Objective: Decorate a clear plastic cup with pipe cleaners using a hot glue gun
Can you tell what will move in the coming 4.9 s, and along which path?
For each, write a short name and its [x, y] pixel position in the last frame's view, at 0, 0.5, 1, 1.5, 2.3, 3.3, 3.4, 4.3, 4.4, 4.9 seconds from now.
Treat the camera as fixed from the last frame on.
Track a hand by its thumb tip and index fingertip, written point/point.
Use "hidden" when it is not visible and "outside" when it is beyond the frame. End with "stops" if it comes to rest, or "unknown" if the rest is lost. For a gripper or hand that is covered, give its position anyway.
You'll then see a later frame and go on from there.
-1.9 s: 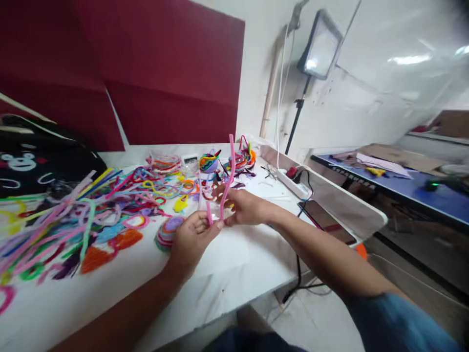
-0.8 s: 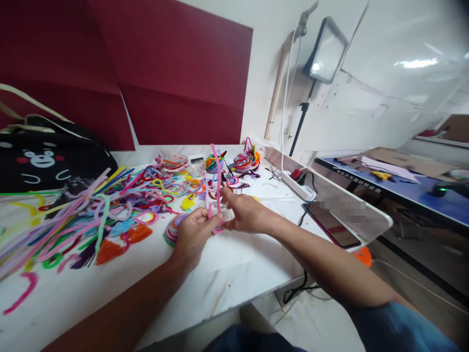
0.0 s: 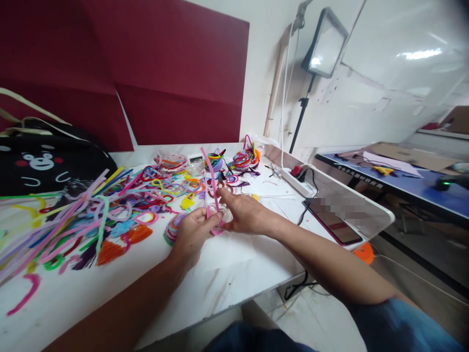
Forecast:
clear plastic cup: [215, 213] [212, 212] [213, 210] [215, 205] [205, 201] stops
pink pipe cleaner: [215, 194] [208, 195] [206, 196] [202, 193] [192, 191] stops
yellow hot glue gun: [254, 198] [254, 198] [254, 198] [251, 202] [269, 194] [254, 224] stops
left hand: [226, 213]/[218, 215] [220, 208]/[215, 211] [215, 205]/[212, 206] [212, 201]/[210, 203] [197, 197]/[200, 198] [198, 198]/[201, 201] stops
right hand: [222, 225]/[217, 200] [221, 223]/[215, 197] [257, 200]/[253, 199] [254, 216]/[258, 209] [268, 214]/[267, 208] [247, 240]/[245, 232] [248, 239]/[245, 232] [248, 242]/[246, 234] [249, 243]/[247, 233] [247, 244]/[244, 239]

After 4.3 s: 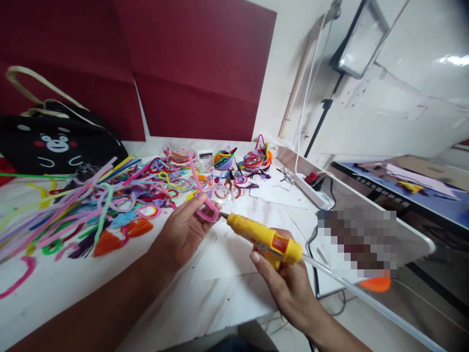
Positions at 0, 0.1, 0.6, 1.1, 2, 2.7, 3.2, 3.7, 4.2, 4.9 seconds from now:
clear plastic cup: [210, 203] [210, 203] [210, 203] [214, 206] [213, 205] [212, 207] [218, 208] stops
yellow hot glue gun: [266, 241] [266, 240] [266, 241] [268, 237] [265, 245] [282, 227] [265, 206] [262, 213] stops
left hand: [203, 198]/[206, 200] [203, 198]/[206, 200] [203, 199]/[207, 202] [208, 200]/[211, 201] [205, 200]/[210, 202] [207, 200]/[211, 203] [213, 200]/[210, 203] [216, 201]/[213, 206] [218, 204]/[213, 209] [219, 207]/[212, 209]
right hand: [255, 256]/[254, 245] [256, 256]/[255, 245] [254, 257]/[251, 250] [255, 254]/[252, 245] [257, 263]/[255, 252] [266, 242]/[262, 241] [259, 210]/[262, 216] [236, 230]/[243, 219] [215, 233]/[221, 220] [219, 230]/[220, 225]

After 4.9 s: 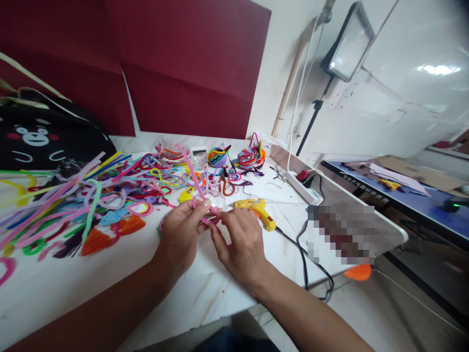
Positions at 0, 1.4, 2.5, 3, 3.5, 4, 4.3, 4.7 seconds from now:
clear plastic cup: [214, 207] [214, 209] [216, 206] [221, 205] [220, 206] [221, 207] [222, 207] [225, 207]
left hand: [213, 202]/[207, 205] [210, 203]/[207, 206] [209, 202]/[211, 201] [216, 203]/[211, 204] [211, 203]/[212, 205] [212, 202]/[211, 204] [213, 202]/[213, 204] [218, 204]/[217, 208]
right hand: [214, 225]/[215, 221] [222, 223]/[218, 212] [228, 222]/[220, 214] [229, 221]/[225, 216] [228, 220]/[223, 214] [229, 218]/[226, 215] [230, 215]/[231, 215] [230, 215]/[237, 205]

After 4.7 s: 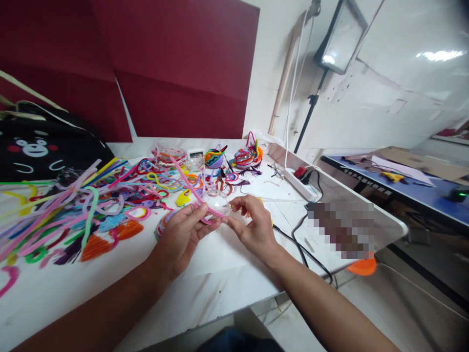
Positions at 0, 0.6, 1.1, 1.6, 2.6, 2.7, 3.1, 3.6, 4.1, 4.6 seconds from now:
clear plastic cup: [218, 208] [219, 207] [217, 210] [218, 213] [222, 202] [224, 201] [232, 194] stops
pink pipe cleaner: [199, 198] [200, 197] [202, 197] [203, 198] [205, 203] [206, 201] [216, 194] [224, 194] [225, 196] [223, 193]
left hand: [211, 206]/[210, 209] [217, 209]/[213, 215] [214, 207]/[213, 214] [214, 207]/[213, 214] [206, 200]/[216, 199] [208, 198]/[219, 196] [217, 192]/[226, 191] [223, 193]/[223, 198] [223, 196]/[223, 199] [219, 191]/[221, 196]
right hand: [222, 216]/[230, 206] [224, 222]/[228, 193] [222, 225]/[225, 195] [221, 227]/[224, 195] [231, 220]/[229, 180] [233, 218]/[230, 178] [246, 207]/[237, 172] [252, 205]/[242, 173] stops

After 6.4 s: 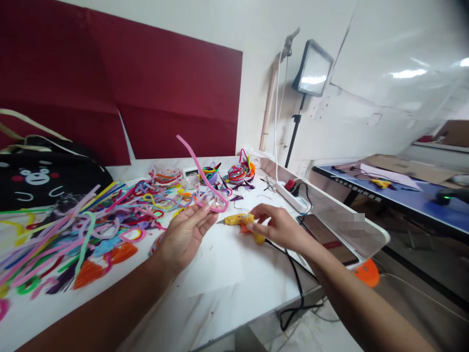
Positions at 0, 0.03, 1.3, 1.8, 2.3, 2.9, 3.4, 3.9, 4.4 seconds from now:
clear plastic cup: [212, 198] [212, 199] [211, 213] [212, 215] [213, 215] [211, 218] [210, 215] stops
pink pipe cleaner: [205, 181] [205, 179] [203, 188] [207, 188] [196, 192] [213, 190] [212, 190] [206, 187] [200, 191]
yellow hot glue gun: [247, 223] [247, 223] [246, 213] [257, 198] [250, 206] [245, 205] [241, 206] [247, 210] [256, 245]
left hand: [208, 209]/[205, 206] [208, 208]/[205, 206] [209, 220]/[207, 219] [211, 221]/[209, 221] [210, 223]/[211, 223] [211, 223]/[211, 225] [220, 231]/[213, 223] [218, 229]/[212, 222] [215, 226]/[210, 221]
right hand: [248, 224]/[250, 217] [251, 229]/[252, 222] [255, 226]/[256, 225] [248, 214]/[260, 210] [228, 228]/[242, 222] [221, 226]/[236, 222] [220, 226]/[234, 220] [238, 225]/[241, 226] [250, 263]/[246, 252]

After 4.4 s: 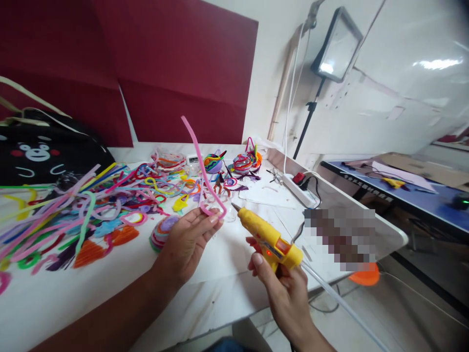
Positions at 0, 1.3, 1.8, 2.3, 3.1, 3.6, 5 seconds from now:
yellow hot glue gun: [270, 239] [263, 249] [263, 249] [266, 248] [268, 250] [271, 248] [269, 239]
right hand: [256, 256]/[251, 244] [253, 265]/[249, 260] [254, 266]/[250, 258] [255, 264]/[254, 256] [255, 268]/[256, 257] [257, 266]/[256, 252] [262, 257]/[252, 245]

